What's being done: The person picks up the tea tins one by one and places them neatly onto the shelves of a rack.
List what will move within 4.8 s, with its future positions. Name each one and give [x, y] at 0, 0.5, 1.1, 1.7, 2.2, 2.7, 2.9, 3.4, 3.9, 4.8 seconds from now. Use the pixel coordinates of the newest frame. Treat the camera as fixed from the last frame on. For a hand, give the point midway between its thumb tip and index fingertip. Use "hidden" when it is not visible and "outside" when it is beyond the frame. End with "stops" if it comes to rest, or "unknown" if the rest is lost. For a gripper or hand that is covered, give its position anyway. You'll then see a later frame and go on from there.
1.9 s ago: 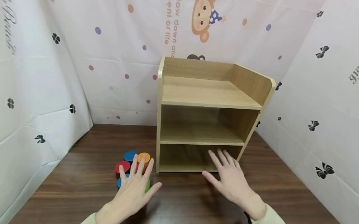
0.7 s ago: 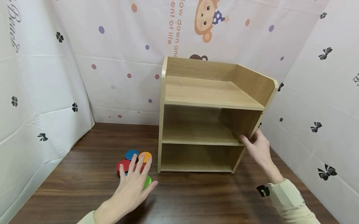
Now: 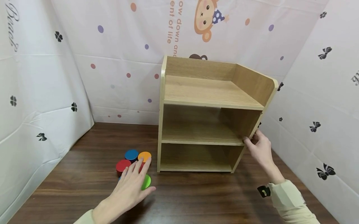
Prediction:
green tea tin: [145, 182] [145, 182] [145, 182] [150, 183] [153, 185] [158, 180] [159, 176] [161, 167] [168, 159] [178, 127]
left hand: [153, 175] [148, 182] [149, 185] [154, 185] [156, 186] [162, 182] [163, 177] [166, 169] [174, 161] [185, 128]

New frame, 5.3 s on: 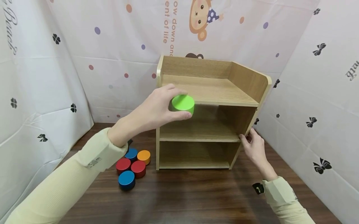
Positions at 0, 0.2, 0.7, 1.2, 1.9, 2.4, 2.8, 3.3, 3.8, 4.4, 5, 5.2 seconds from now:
green tea tin: [183, 105] [187, 98] [193, 83] [190, 81] [187, 82] [186, 84] stops
left hand: [190, 106] [195, 98] [196, 85] [192, 80] [190, 80] [189, 82] [193, 80] [193, 83] [193, 92] [182, 106] [169, 122] [162, 129]

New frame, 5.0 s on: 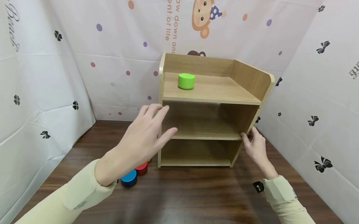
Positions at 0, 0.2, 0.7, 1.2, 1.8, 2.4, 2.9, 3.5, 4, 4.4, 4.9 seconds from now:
blue tea tin: [128, 178] [128, 178] [128, 178] [128, 178] [128, 178] [128, 178] [132, 176] [133, 177] [135, 175] [139, 170] [150, 160]
left hand: [172, 120] [165, 127] [151, 139] [144, 154] [138, 172] [138, 174] [134, 175] [134, 178] [136, 177] [141, 171] [152, 161]

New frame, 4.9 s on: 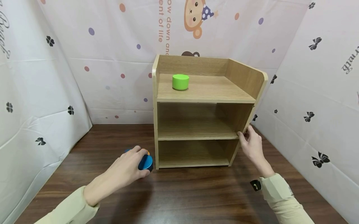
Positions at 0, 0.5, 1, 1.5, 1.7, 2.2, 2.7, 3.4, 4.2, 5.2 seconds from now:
blue tea tin: [145, 163] [158, 148] [170, 136] [184, 118] [189, 111] [201, 94] [207, 81] [204, 80] [205, 82] [205, 84]
left hand: [148, 164] [160, 149] [173, 136] [189, 119] [193, 113] [204, 95] [206, 79] [208, 75] [210, 77] [211, 81]

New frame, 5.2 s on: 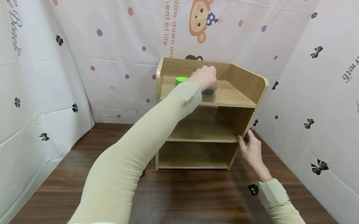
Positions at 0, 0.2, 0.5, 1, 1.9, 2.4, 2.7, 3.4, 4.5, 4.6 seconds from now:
left hand: [213, 84] [216, 81] [220, 76] [212, 84] [210, 108] [195, 121] [185, 128] [164, 135] [134, 141] [133, 144]

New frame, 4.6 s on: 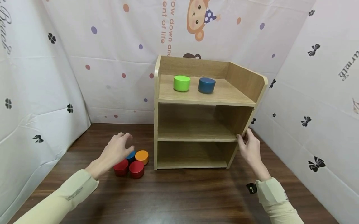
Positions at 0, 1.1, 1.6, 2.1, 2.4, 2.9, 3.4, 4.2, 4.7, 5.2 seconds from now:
blue tea tin: [130, 156] [130, 156] [130, 154] [130, 151] [130, 146] [133, 144] [137, 147] [151, 148] [168, 142] [180, 134]
left hand: [132, 144] [133, 153] [132, 155] [132, 152] [131, 147] [135, 144] [140, 147] [155, 149] [173, 143] [186, 133]

